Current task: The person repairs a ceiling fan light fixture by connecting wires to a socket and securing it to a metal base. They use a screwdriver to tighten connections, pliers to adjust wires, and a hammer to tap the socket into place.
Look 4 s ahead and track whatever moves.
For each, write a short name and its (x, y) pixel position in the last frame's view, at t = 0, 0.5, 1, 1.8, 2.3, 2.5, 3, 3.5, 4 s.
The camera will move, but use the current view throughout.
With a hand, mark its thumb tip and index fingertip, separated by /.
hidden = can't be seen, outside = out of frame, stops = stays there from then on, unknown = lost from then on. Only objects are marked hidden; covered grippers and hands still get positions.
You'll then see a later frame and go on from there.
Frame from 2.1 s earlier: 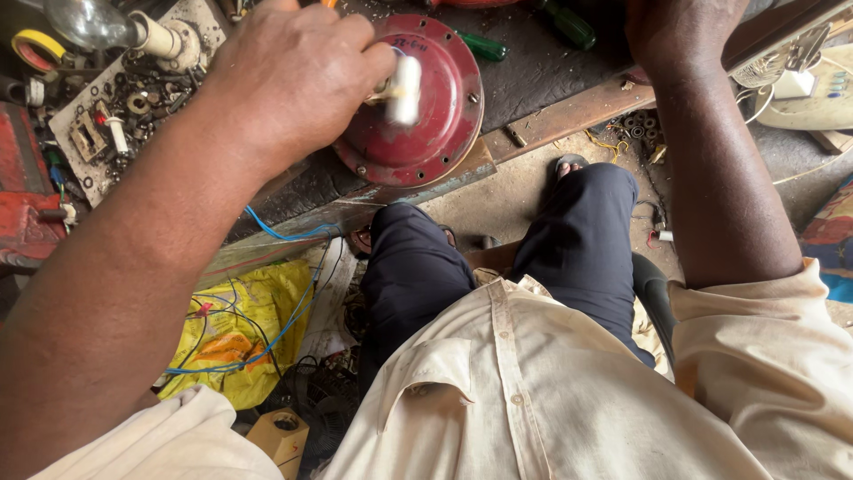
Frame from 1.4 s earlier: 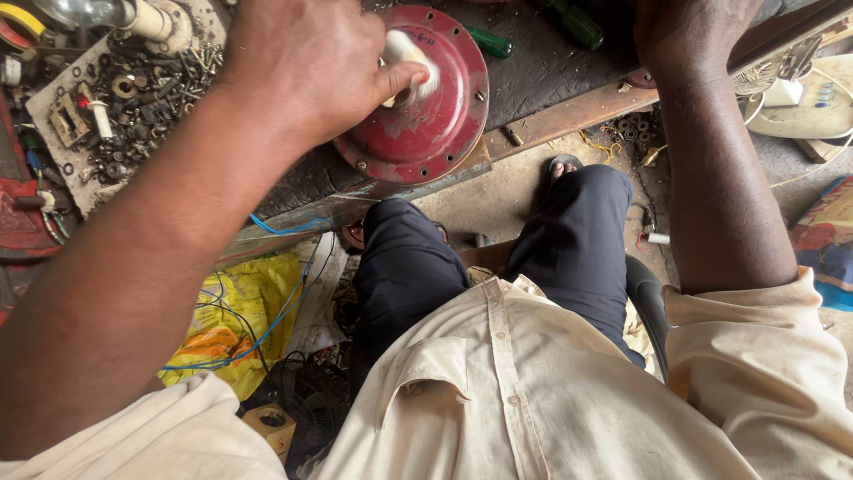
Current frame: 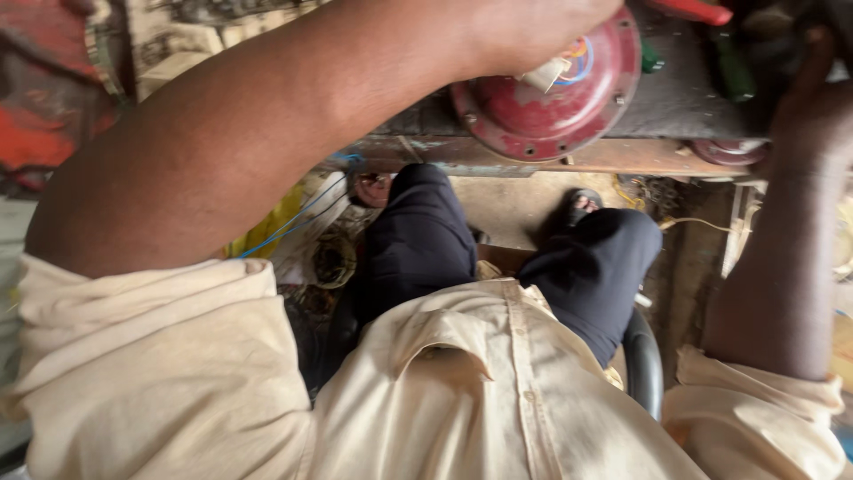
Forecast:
white cylindrical capacitor on fan shaft: (544, 71) (557, 71) (541, 65) (532, 51) (539, 54) (547, 66) (553, 54) (554, 55) (538, 65)
small ball-peen hammer with black handle: hidden hidden (803, 38) (798, 7) (794, 12) (715, 25) (688, 51) (669, 44) (652, 44)
left hand: (593, 28)/(561, 15) (569, 38)/(566, 14) (550, 27)/(557, 6) (540, 9)/outside (551, 12)/outside (560, 35)/(567, 12) (564, 9)/outside (562, 13)/(571, 1) (549, 26)/(557, 12)
right hand: (814, 47)/(839, 33) (802, 59)/(844, 33) (784, 55)/(845, 11) (782, 23)/outside (765, 36)/(825, 4) (714, 51)/(714, 31) (719, 40)/(716, 7) (682, 40)/(691, 5) (657, 46)/outside

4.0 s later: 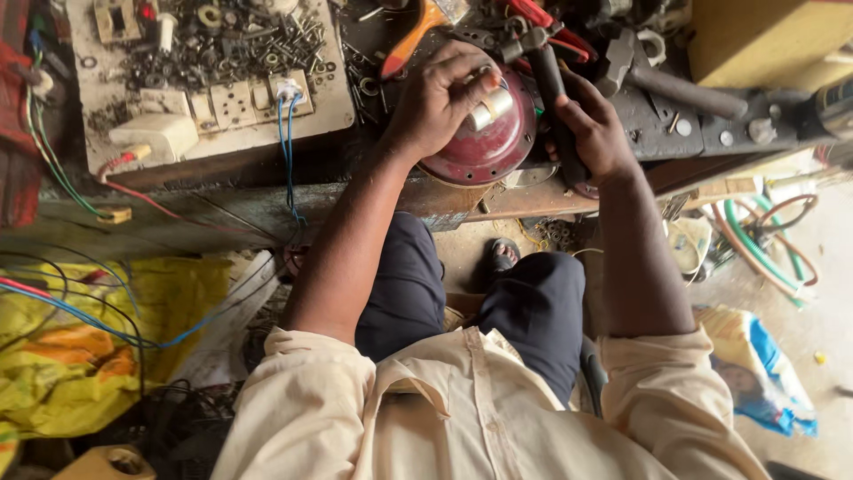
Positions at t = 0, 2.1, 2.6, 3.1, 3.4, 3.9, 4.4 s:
white cylindrical capacitor on fan shaft: (489, 109) hidden hidden hidden (501, 72) (488, 109) (499, 108)
small ball-peen hammer with black handle: (554, 96) (571, 134) (569, 138) (572, 120) (571, 116) (573, 113) (568, 119)
right hand: (560, 96)/(559, 67) (573, 104)/(558, 104) (573, 110)/(558, 111) (579, 110)/(573, 89) (582, 110)/(576, 88) (586, 114)/(582, 89) (577, 120)/(573, 99)

